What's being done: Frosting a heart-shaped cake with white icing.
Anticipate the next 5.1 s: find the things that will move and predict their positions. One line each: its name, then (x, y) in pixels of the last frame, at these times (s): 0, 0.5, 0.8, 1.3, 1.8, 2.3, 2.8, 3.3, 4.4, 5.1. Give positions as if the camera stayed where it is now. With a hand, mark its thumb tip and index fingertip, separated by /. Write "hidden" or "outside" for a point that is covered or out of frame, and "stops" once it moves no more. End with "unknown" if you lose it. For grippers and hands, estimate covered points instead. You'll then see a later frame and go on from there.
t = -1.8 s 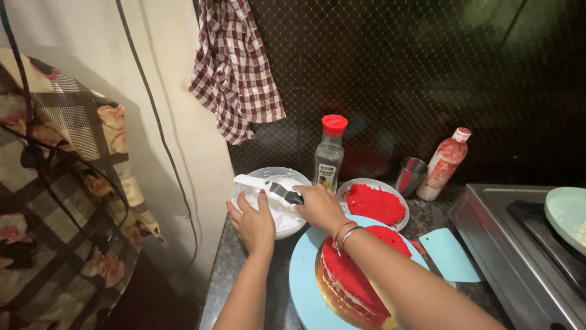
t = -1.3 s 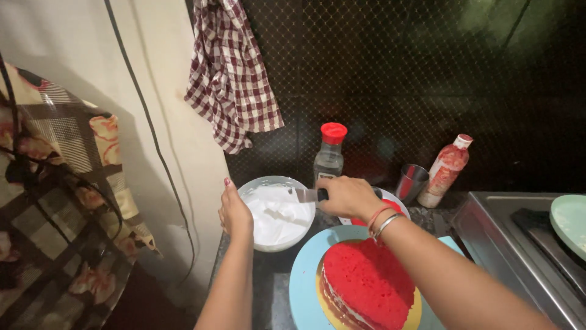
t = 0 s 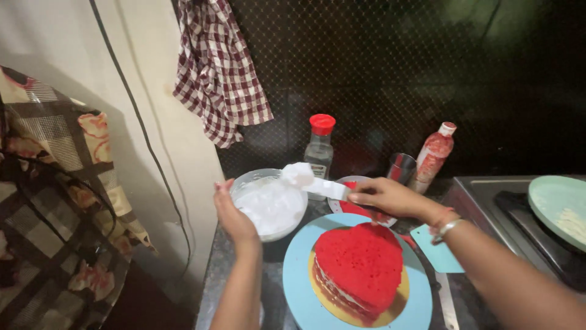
metal icing spatula with black handle: (341, 192) (406, 243) (422, 259) (428, 270) (429, 271) (443, 252) (428, 278) (427, 271) (425, 261) (428, 282)
left hand: (218, 189)/(232, 181) (298, 235)/(312, 230) (309, 245)/(316, 237) (307, 245)/(310, 234) (308, 245)/(311, 232) (309, 236)/(319, 233) (321, 239)/(314, 230) (316, 231)/(318, 226) (312, 225)/(312, 231) (309, 226)/(310, 234)
right hand: (353, 198)/(351, 202) (443, 264)/(406, 240) (480, 272)/(415, 257) (484, 285)/(418, 268) (464, 295)/(419, 272) (486, 275)/(443, 251) (466, 289)/(423, 279) (477, 282)/(417, 268) (470, 277)/(416, 256) (473, 297)/(426, 281)

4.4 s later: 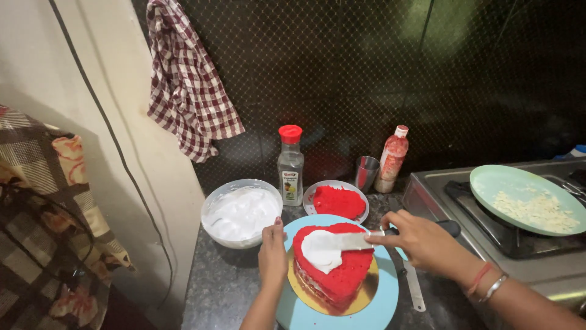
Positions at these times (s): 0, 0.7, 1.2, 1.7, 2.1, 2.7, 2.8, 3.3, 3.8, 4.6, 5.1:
metal icing spatula with black handle: (371, 240) (375, 258) (375, 258) (364, 250) (374, 252) (372, 247) (374, 236) (370, 235) (372, 236) (361, 242) (367, 231)
left hand: (276, 221)/(279, 229) (273, 222)/(277, 231) (271, 220)/(274, 228) (274, 222)/(278, 225) (267, 221)/(280, 222) (270, 222)/(278, 223) (270, 222)/(278, 224) (270, 219)/(275, 222) (268, 218)/(274, 223) stops
right hand: (407, 249)/(363, 237) (411, 266)/(373, 258) (411, 269)/(372, 257) (399, 261)/(362, 249) (413, 256)/(368, 253) (405, 255)/(368, 245) (404, 249)/(369, 234) (402, 248)/(366, 233) (403, 249)/(368, 235) (393, 251)/(357, 240) (401, 243)/(363, 230)

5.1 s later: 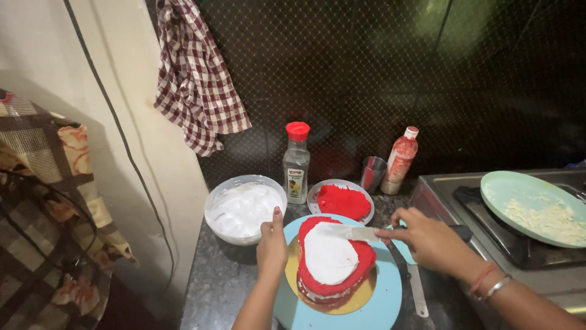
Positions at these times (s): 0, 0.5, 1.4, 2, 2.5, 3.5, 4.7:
metal icing spatula with black handle: (378, 235) (350, 214) (275, 210) (269, 214) (299, 195) (383, 234) (361, 261)
left hand: (276, 212)/(276, 226) (238, 202)/(240, 205) (187, 211)/(201, 215) (188, 213)/(202, 214) (197, 235)/(208, 243) (252, 239)/(267, 249) (262, 231)/(272, 239)
right hand: (413, 248)/(374, 233) (366, 218)/(354, 211) (280, 207)/(284, 213) (273, 211)/(273, 211) (307, 195)/(302, 205) (418, 250)/(386, 236) (384, 280)/(355, 260)

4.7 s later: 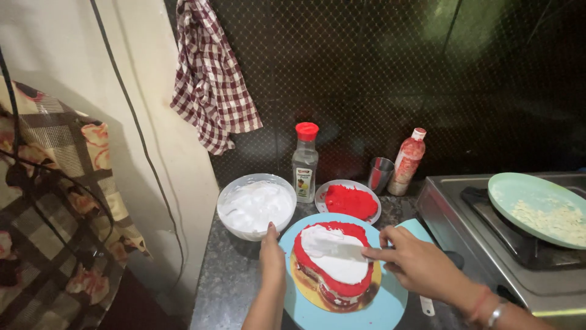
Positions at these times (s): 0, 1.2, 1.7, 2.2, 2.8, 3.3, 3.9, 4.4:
metal icing spatula with black handle: (366, 253) (366, 246) (374, 245) (370, 244) (385, 241) (346, 206) (292, 188) (290, 201)
left hand: (270, 226)/(279, 233) (270, 224)/(275, 230) (278, 228)/(285, 235) (277, 229)/(274, 244) (279, 232)/(283, 262) (233, 212)/(229, 226) (205, 186)/(229, 192) (206, 189)/(231, 192)
right hand: (388, 271)/(360, 252) (391, 257)/(361, 245) (401, 259)/(372, 242) (394, 258)/(367, 244) (414, 260)/(384, 241) (364, 211)/(353, 203) (298, 178)/(305, 174) (294, 198)/(291, 198)

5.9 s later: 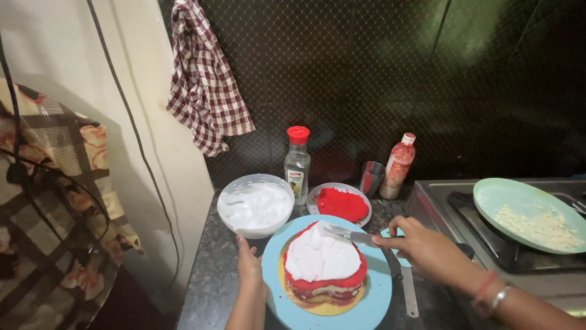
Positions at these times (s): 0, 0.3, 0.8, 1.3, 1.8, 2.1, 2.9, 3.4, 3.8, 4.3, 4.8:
metal icing spatula with black handle: (376, 240) (367, 251) (369, 241) (371, 246) (376, 253) (375, 260) (368, 258) (366, 250) (361, 245) (352, 244) (357, 242)
left hand: (238, 238)/(254, 248) (238, 240)/(254, 249) (244, 236)/(256, 247) (247, 234)/(257, 244) (254, 230)/(266, 237) (254, 229)/(268, 238) (250, 224)/(255, 233) (251, 232)/(256, 244) (255, 226)/(262, 240) (257, 227)/(270, 240) (256, 229)/(269, 242)
right hand: (403, 256)/(370, 241) (390, 260)/(362, 250) (390, 259)/(364, 242) (406, 265)/(366, 243) (402, 275)/(370, 254) (413, 270)/(375, 258) (400, 271)/(362, 259) (407, 261)/(364, 249) (396, 259)/(360, 246) (383, 251)/(343, 240) (383, 256)/(353, 242)

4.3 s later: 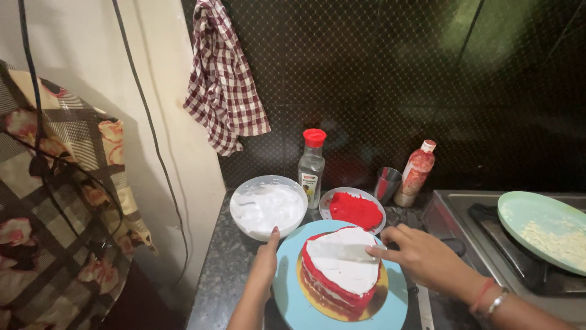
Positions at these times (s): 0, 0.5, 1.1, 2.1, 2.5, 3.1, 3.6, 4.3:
metal icing spatula with black handle: (375, 253) (379, 251) (390, 253) (391, 269) (400, 277) (392, 268) (402, 266) (394, 285)
left hand: (275, 230)/(286, 243) (274, 232)/(285, 245) (270, 232)/(271, 240) (284, 235)/(278, 257) (286, 240)/(276, 261) (291, 241)/(269, 256) (288, 245)/(268, 263) (285, 249)/(274, 272)
right hand: (407, 262)/(365, 249) (407, 267)/(375, 251) (428, 263)/(386, 250) (431, 289)/(389, 266) (433, 293)/(402, 276) (419, 287)/(386, 265) (434, 289)/(398, 261) (426, 304)/(393, 285)

